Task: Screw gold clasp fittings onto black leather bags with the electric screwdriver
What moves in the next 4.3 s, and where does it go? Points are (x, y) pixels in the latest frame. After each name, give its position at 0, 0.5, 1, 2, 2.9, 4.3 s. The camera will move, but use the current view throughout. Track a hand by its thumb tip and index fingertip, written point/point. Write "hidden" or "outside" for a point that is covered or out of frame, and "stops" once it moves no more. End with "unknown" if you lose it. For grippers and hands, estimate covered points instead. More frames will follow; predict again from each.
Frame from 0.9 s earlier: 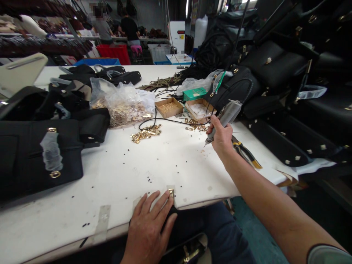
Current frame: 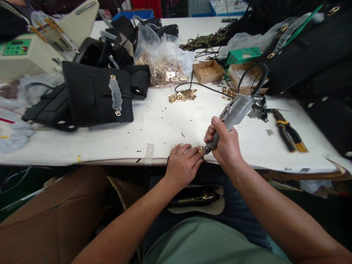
grey electric screwdriver: (229, 122) (230, 122) (232, 121) (213, 118) (268, 93) (238, 115)
right hand: (213, 117)/(215, 127) (214, 118)/(216, 128) (216, 116)/(218, 127) (194, 128)/(198, 135) (242, 96)/(234, 110) (221, 113)/(220, 123)

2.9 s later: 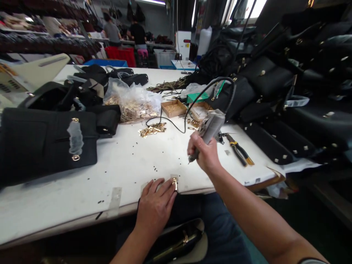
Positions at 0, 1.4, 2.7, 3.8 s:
grey electric screwdriver: (208, 133) (194, 150) (181, 160) (178, 159)
black leather bag: (177, 224) (172, 232) (170, 230) (175, 239)
left hand: (172, 193)/(177, 185) (175, 196)/(177, 185) (175, 196)/(176, 188) (176, 199)/(172, 196)
right hand: (192, 137)/(191, 145) (181, 150)/(184, 158) (162, 171)/(170, 178) (166, 163)/(170, 170)

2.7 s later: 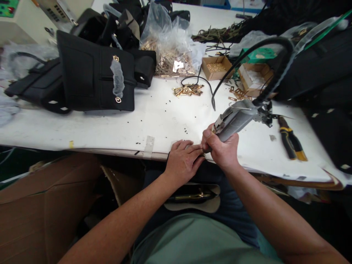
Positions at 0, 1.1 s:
black leather bag: (194, 182) (196, 189)
left hand: (204, 158)/(205, 152) (204, 160)/(200, 157)
right hand: (203, 130)/(208, 140) (214, 121)/(210, 132)

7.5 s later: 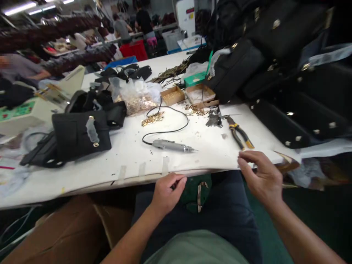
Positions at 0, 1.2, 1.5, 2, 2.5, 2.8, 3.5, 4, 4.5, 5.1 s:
black leather bag: (83, 134) (83, 134) (83, 134) (83, 134) (73, 138) (77, 139) (81, 257) (111, 245) (142, 212) (155, 196)
left hand: (184, 179)/(187, 180) (145, 164)/(146, 164) (145, 164)/(146, 163) (139, 168)/(143, 169) (96, 141)/(80, 133) (90, 135)/(86, 133) (6, 248)/(50, 228) (95, 214)/(108, 212) (132, 218)/(134, 193) (147, 184)/(153, 182)
right hand: (242, 161)/(240, 156) (197, 153)/(195, 154) (198, 153)/(197, 154) unknown

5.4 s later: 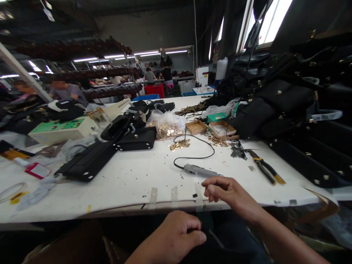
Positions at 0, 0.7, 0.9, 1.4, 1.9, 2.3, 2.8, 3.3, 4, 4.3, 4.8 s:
black leather bag: (206, 238) (187, 207) (183, 207) (187, 226) (208, 242) (203, 242) (201, 239) (200, 232) (201, 231) (200, 230) (198, 233)
gold clasp fitting: hidden hidden (172, 146) (181, 171) (208, 197) (203, 198) (200, 195) (198, 194) (198, 193) (198, 190) (197, 186)
left hand: (201, 227)/(192, 236) (178, 197)/(183, 196) (177, 193)/(181, 190) (182, 191)/(183, 200) (204, 197)/(202, 209) (203, 201)/(200, 211) (199, 200)/(200, 196) (197, 198)/(199, 194) (196, 195)/(199, 195) (196, 193)/(199, 195) (199, 194)/(199, 188)
right hand: (205, 188)/(201, 188) (174, 147)/(171, 145) (174, 147)/(172, 148) (184, 170)/(185, 171) (207, 191)/(209, 196) (203, 194)/(205, 198) (202, 198)/(200, 193) (201, 195)/(198, 195) (200, 194)/(198, 194) (200, 187)/(199, 195) (198, 188)/(199, 188)

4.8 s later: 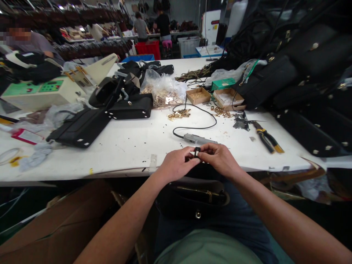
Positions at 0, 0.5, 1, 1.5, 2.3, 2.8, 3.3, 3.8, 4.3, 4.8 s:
black leather bag: (195, 192) (203, 209) (201, 196) (202, 190) (200, 189) (200, 189) (201, 190) (200, 191) (199, 189) (200, 181)
gold clasp fitting: (196, 153) (202, 172) (201, 162) (197, 156) (195, 155) stops
left hand: (198, 161)/(198, 156) (204, 183)/(207, 184) (203, 172)/(197, 162) (194, 165)/(194, 162) (195, 163)/(195, 162) (194, 164)/(197, 162) (194, 165)/(197, 161) (194, 166)/(197, 161) (193, 166)/(197, 159) (192, 164)/(196, 158)
right hand: (197, 156)/(198, 156) (204, 173)/(204, 172) (202, 163)/(201, 163) (197, 157)/(198, 157) (198, 156)/(196, 153) (198, 156)/(195, 152) (197, 156)/(195, 152) (199, 157)/(196, 153) (198, 156)/(195, 152) (201, 154)/(198, 148)

